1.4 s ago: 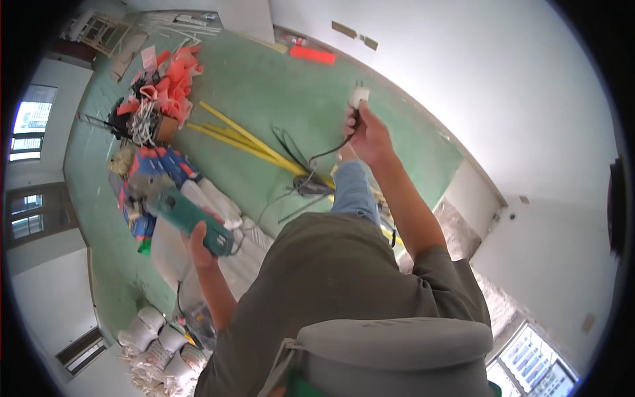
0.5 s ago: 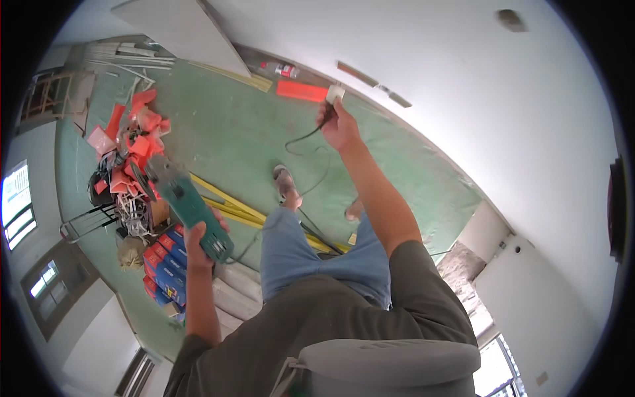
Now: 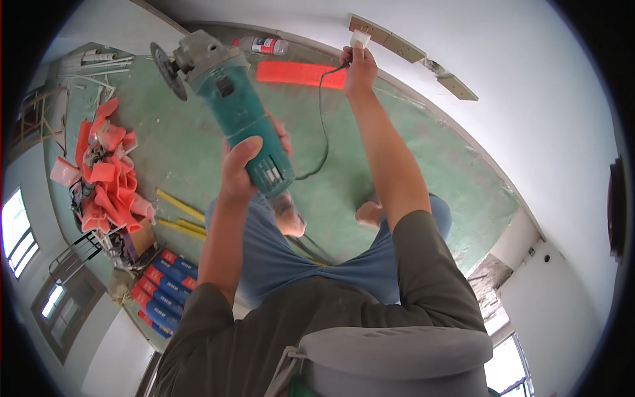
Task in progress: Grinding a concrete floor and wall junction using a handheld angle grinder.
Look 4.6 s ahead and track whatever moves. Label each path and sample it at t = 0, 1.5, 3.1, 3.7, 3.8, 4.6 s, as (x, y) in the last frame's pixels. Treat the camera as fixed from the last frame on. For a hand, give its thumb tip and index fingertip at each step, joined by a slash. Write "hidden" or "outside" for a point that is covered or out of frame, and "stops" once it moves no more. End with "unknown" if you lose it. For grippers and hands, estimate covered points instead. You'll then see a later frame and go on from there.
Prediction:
teal angle grinder: (234, 111) (398, 140) (393, 106) stops
white plug with black power cord: (359, 40) (380, 27) stops
left hand: (252, 140)/(270, 113) (392, 163)/(394, 160) (394, 123)/(393, 123) (396, 120)/(394, 121) stops
right hand: (359, 44)/(349, 49) (428, 142)/(403, 123) (391, 92)/(389, 95) (393, 89)/(390, 92) stops

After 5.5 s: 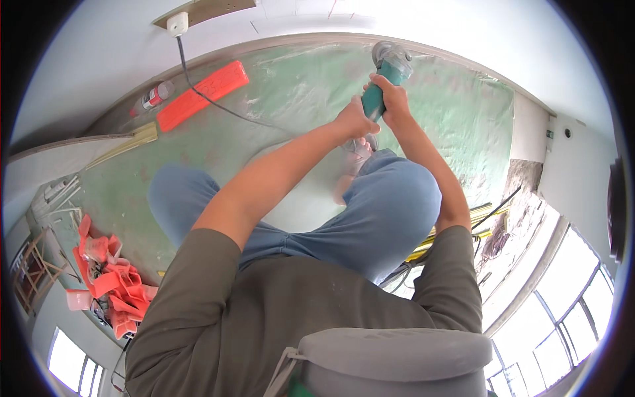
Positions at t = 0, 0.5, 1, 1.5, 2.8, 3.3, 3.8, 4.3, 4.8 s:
teal angle grinder: (384, 81) (381, 69) (383, 66) (377, 63) (352, 58) (338, 57) (323, 58) (312, 58) (299, 59)
left hand: (377, 130)/(365, 107) (382, 115)/(370, 98) (383, 112)/(370, 94) (379, 110)/(364, 91) (360, 109)/(344, 91) (351, 107)/(334, 91) (342, 107)/(325, 92) (334, 107)/(317, 93) (325, 106)/(307, 94)
right hand: (371, 77)/(372, 81) (369, 67)/(371, 70) (371, 64)/(372, 67) (364, 61)/(367, 63) (339, 60)/(343, 63) (325, 60)/(330, 63) (313, 64)/(317, 67) (300, 65)/(307, 66) (288, 68)/(295, 68)

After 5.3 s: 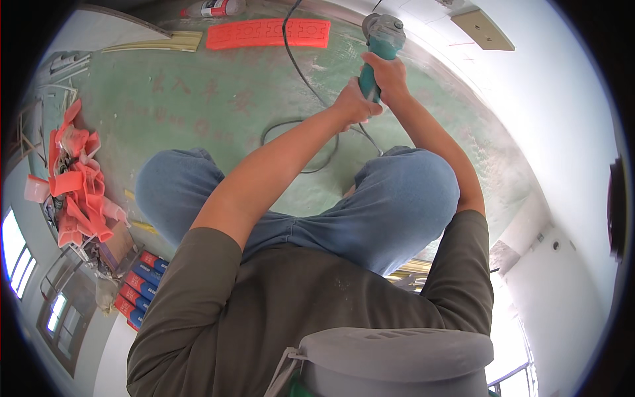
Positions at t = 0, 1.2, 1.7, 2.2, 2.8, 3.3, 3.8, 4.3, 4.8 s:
teal angle grinder: (379, 55) (449, 125) (476, 124) (480, 122) (474, 112) (466, 102) (452, 89) (442, 81) (433, 73)
left hand: (383, 110)/(368, 90) (424, 170)/(415, 144) (454, 172)/(444, 142) (458, 168)/(449, 140) (455, 161)/(445, 132) (445, 153)/(433, 120) (433, 145)/(421, 114) (423, 138)/(411, 108) (417, 132)/(404, 104)

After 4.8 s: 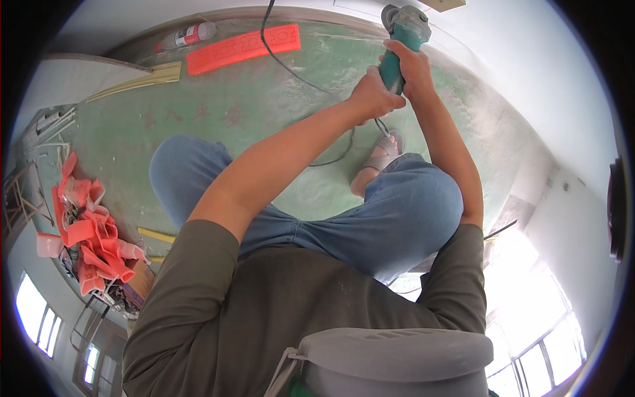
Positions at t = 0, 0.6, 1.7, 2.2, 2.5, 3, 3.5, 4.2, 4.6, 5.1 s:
teal angle grinder: (402, 46) (386, 40) (357, 31) (374, 77) (381, 79) (377, 57) (379, 49) (378, 46) (376, 45) (372, 60)
left hand: (402, 103)/(384, 81) (391, 99)/(372, 77) (373, 89)/(353, 70) (386, 119)/(385, 107) (381, 129)/(376, 113) (388, 102)/(386, 88) (390, 91)/(388, 79) (389, 86)/(387, 75) (386, 84)/(384, 73) (382, 99)/(380, 88)

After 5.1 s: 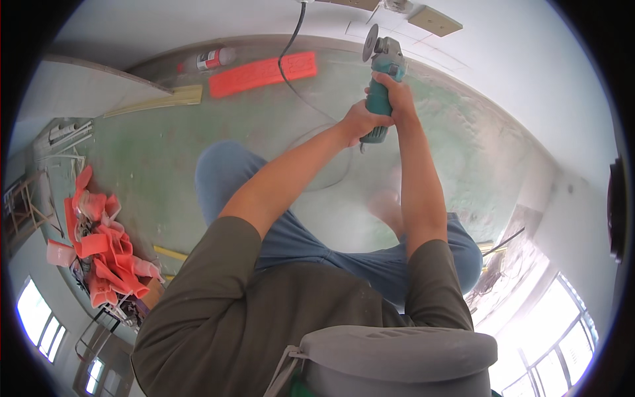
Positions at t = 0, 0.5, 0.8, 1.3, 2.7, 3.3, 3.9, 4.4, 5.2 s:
teal angle grinder: (383, 86) (397, 88) (400, 87) (400, 85) (407, 80) (403, 79) (401, 90) (394, 117) (421, 135)
left hand: (393, 122)/(390, 112) (404, 126)/(403, 114) (406, 125)/(405, 114) (407, 121)/(406, 111) (412, 118)/(411, 106) (409, 114)/(408, 105) (409, 127)/(406, 116) (397, 151)/(396, 144) (412, 172)/(413, 165)
right hand: (376, 74)/(375, 76) (393, 75)/(391, 78) (394, 74)/(393, 76) (394, 73)/(393, 76) (400, 66)/(399, 68) (396, 66)/(396, 68) (396, 77)/(395, 79) (391, 101)/(388, 105) (433, 110)/(419, 114)

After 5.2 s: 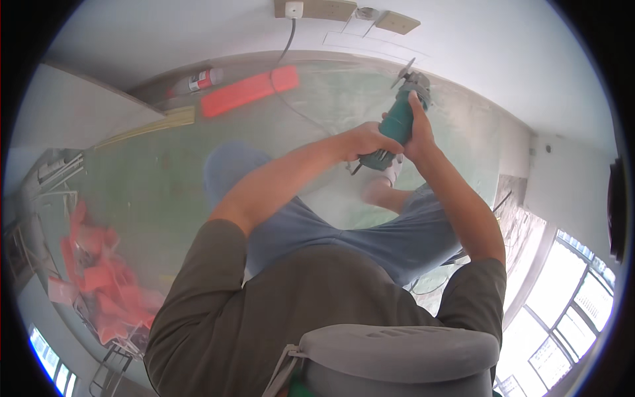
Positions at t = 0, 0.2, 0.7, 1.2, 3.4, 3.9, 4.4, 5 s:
teal angle grinder: (401, 117) (402, 122) (399, 122) (416, 123) outside (474, 385) outside outside
white plug with black power cord: (294, 9) (294, 9) (294, 9) (294, 9) (568, 191) (558, 271) (550, 291) (507, 332)
left hand: (399, 148)/(399, 144) (400, 155)/(399, 149) (399, 156)/(393, 149) (274, 48)/(267, 56) (563, 177)/(560, 176) (560, 266)/(558, 264) (551, 289)/(549, 287) (506, 326)/(504, 323)
right hand: (407, 94)/(395, 102) (414, 99)/(400, 107) (398, 103)/(395, 110) (425, 96)/(417, 100) outside (473, 389)/(476, 379) outside/(472, 396) outside

